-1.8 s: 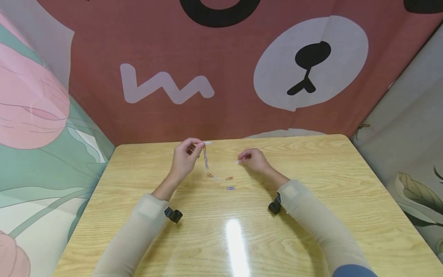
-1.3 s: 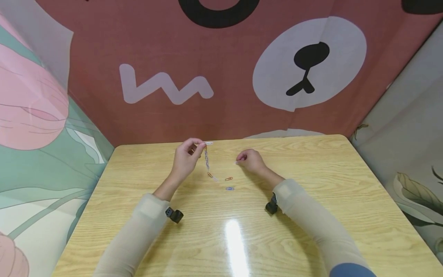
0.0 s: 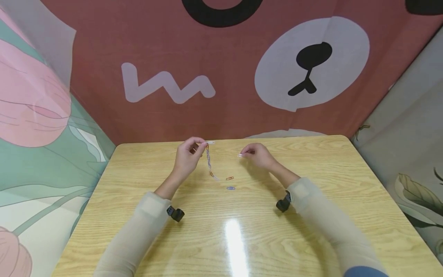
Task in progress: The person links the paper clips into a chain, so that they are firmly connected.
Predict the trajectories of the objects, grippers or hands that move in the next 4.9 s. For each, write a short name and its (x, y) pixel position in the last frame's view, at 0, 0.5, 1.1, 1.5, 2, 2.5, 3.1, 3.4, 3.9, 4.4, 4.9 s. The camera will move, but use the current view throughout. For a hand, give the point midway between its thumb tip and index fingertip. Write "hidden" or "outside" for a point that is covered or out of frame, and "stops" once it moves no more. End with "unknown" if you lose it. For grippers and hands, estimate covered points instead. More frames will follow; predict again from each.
white paper clip: (241, 155) (236, 148) (226, 141) (219, 142) (219, 143) (218, 144) (217, 145) (221, 144) (222, 141) (217, 141) (216, 142)
right hand: (243, 155) (240, 149) (230, 142) (223, 142) (223, 143) (222, 144) (221, 144) (225, 143) (227, 140) (222, 140) (221, 141)

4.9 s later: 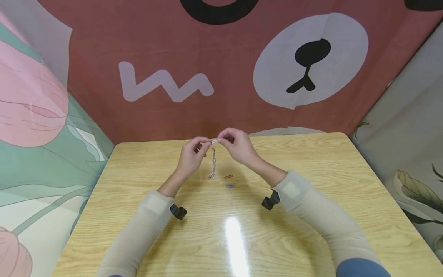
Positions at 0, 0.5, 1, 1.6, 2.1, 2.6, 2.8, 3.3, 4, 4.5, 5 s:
paper clip chain: (215, 162) (213, 162) (208, 162) (198, 164) stops
white paper clip: (215, 141) (212, 141) (207, 143) (194, 146) (193, 146) (193, 146) (193, 146) (194, 146) (196, 145) stops
orange paper clip: (228, 176) (228, 176) (228, 176) (228, 176) (228, 176) (229, 176) (228, 176) (228, 175) (229, 170) (228, 167) (226, 158)
left hand: (213, 143) (211, 143) (204, 144) (192, 147) (190, 148) (190, 147) (191, 147) (192, 147) (193, 147) stops
right hand: (219, 140) (216, 142) (227, 149) (235, 168) (235, 173) (233, 174) (232, 175) (231, 176) (233, 172) (232, 167) (231, 158)

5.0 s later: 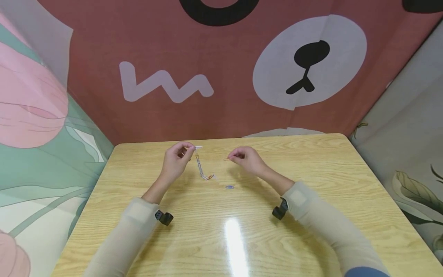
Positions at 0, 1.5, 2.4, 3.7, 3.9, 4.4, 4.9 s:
paper clip chain: (200, 167) (206, 165) (204, 165) (211, 165) (212, 165) (208, 164) (201, 163)
white paper clip: (198, 147) (205, 146) (204, 145) (209, 148) (209, 149) (204, 149) (195, 148)
orange paper clip: (226, 159) (210, 146) (210, 145) (210, 143) (209, 143) (207, 144) (197, 144)
left hand: (196, 148) (204, 147) (201, 147) (207, 146) (207, 146) (204, 147) (194, 146)
right hand: (231, 159) (213, 144) (212, 144) (213, 142) (213, 142) (217, 146) (233, 166)

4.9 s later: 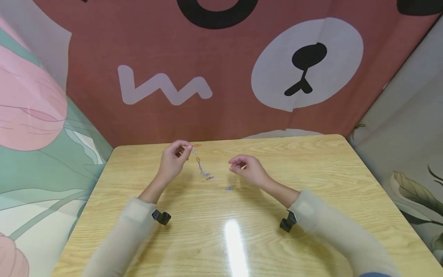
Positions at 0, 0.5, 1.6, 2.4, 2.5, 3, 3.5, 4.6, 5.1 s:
orange paper clip: (196, 145) (187, 146) (186, 147) (187, 147) (187, 147) (190, 146) (197, 146) (204, 148) (205, 148)
blue paper clip: (229, 189) (229, 189) (228, 190) (228, 184) (228, 182) (232, 166) (226, 152) (209, 145) (208, 147)
left hand: (193, 148) (184, 148) (182, 150) (184, 149) (184, 149) (187, 149) (194, 149) (202, 149) (204, 150)
right hand: (232, 167) (235, 188) (233, 192) (233, 183) (233, 181) (236, 167) (229, 153) (213, 145) (212, 146)

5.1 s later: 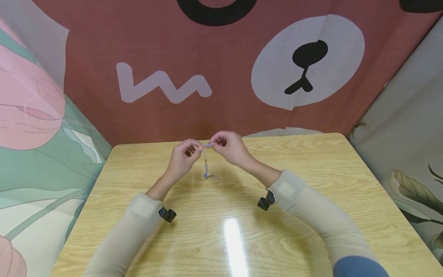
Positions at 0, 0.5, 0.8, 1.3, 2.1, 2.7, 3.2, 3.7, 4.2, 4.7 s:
orange paper clip: (205, 147) (206, 147) (204, 147) (204, 145) (207, 146) (207, 147) (203, 148) (197, 143) stops
blue paper clip: (208, 145) (208, 146) (210, 145) (211, 142) (209, 142) (208, 143) (205, 143) (199, 138) stops
left hand: (204, 149) (204, 149) (203, 148) (201, 148) (203, 147) (206, 146) (202, 144) (196, 140) (193, 139) (193, 139)
right hand: (212, 145) (211, 145) (213, 145) (215, 141) (213, 141) (212, 143) (215, 147) (218, 163) (217, 178) (217, 180)

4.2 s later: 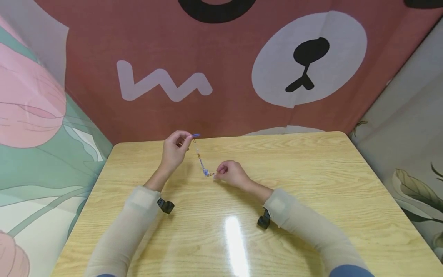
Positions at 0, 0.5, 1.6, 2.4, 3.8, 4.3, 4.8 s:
paper clip chain: (201, 162) (201, 163) (200, 164) (208, 167) (222, 163) stops
orange paper clip: (195, 140) (195, 140) (193, 141) (196, 142) (206, 145) (212, 146) (219, 147)
blue paper clip: (196, 135) (196, 136) (195, 137) (197, 137) (206, 141) (215, 140) (221, 142)
left hand: (193, 137) (193, 137) (192, 138) (195, 139) (205, 143) (213, 143) (219, 143)
right hand: (217, 176) (217, 178) (220, 177) (232, 167) (239, 148) (233, 144) (228, 141)

